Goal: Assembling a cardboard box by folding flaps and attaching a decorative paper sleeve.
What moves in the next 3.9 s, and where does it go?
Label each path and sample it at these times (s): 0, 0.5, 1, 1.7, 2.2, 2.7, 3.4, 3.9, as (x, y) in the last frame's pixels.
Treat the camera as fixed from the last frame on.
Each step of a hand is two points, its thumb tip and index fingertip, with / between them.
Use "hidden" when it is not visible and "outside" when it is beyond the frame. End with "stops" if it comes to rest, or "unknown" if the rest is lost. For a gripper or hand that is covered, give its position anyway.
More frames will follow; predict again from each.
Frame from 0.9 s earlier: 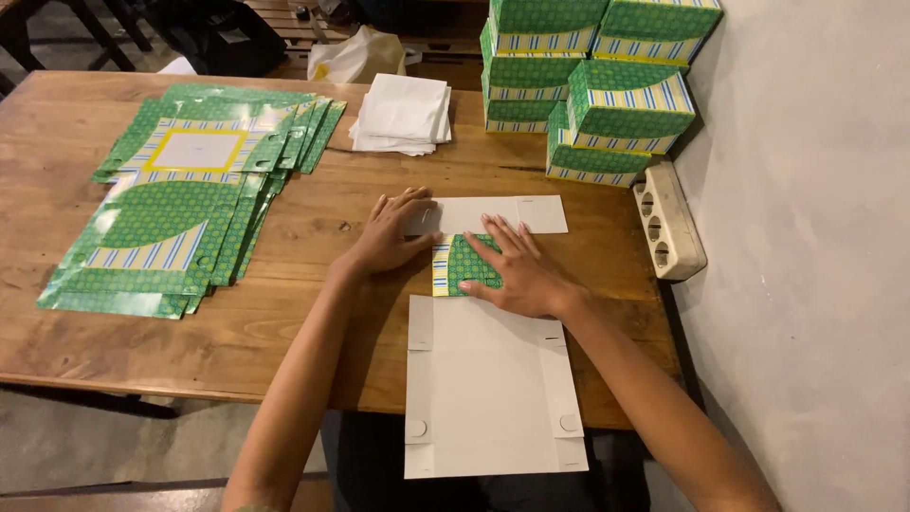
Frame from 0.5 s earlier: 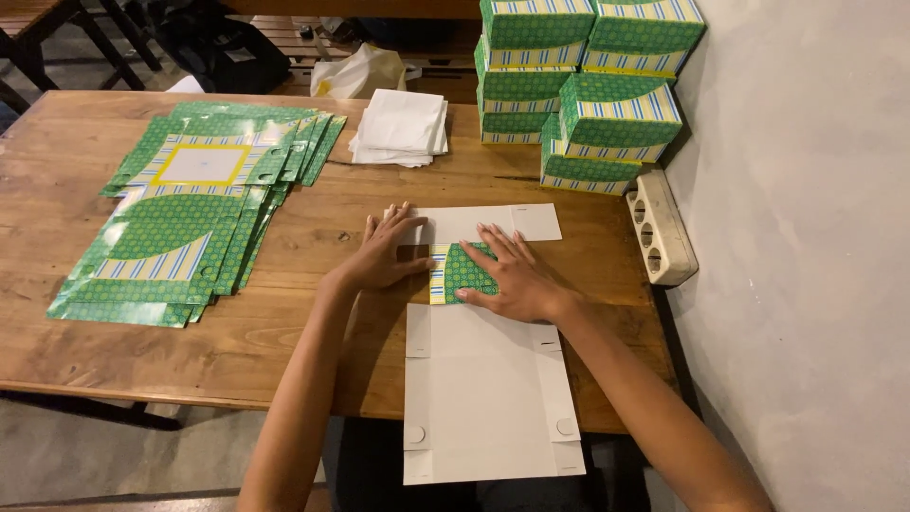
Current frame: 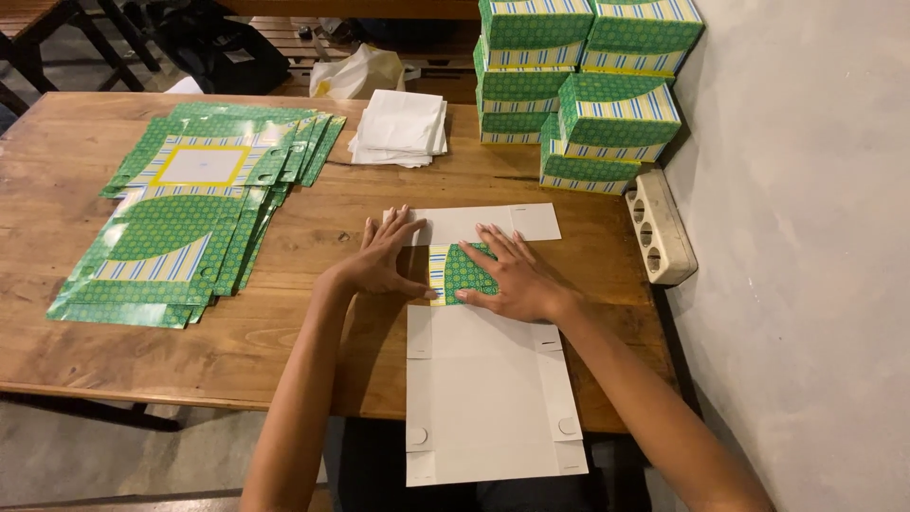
left hand: (432, 301)/(427, 225) (435, 268)/(426, 221) (436, 276)/(428, 223) (439, 274)/(429, 221) (432, 251)/(427, 217) (432, 300)/(428, 223) (428, 248)/(419, 211) (439, 304)/(445, 246)

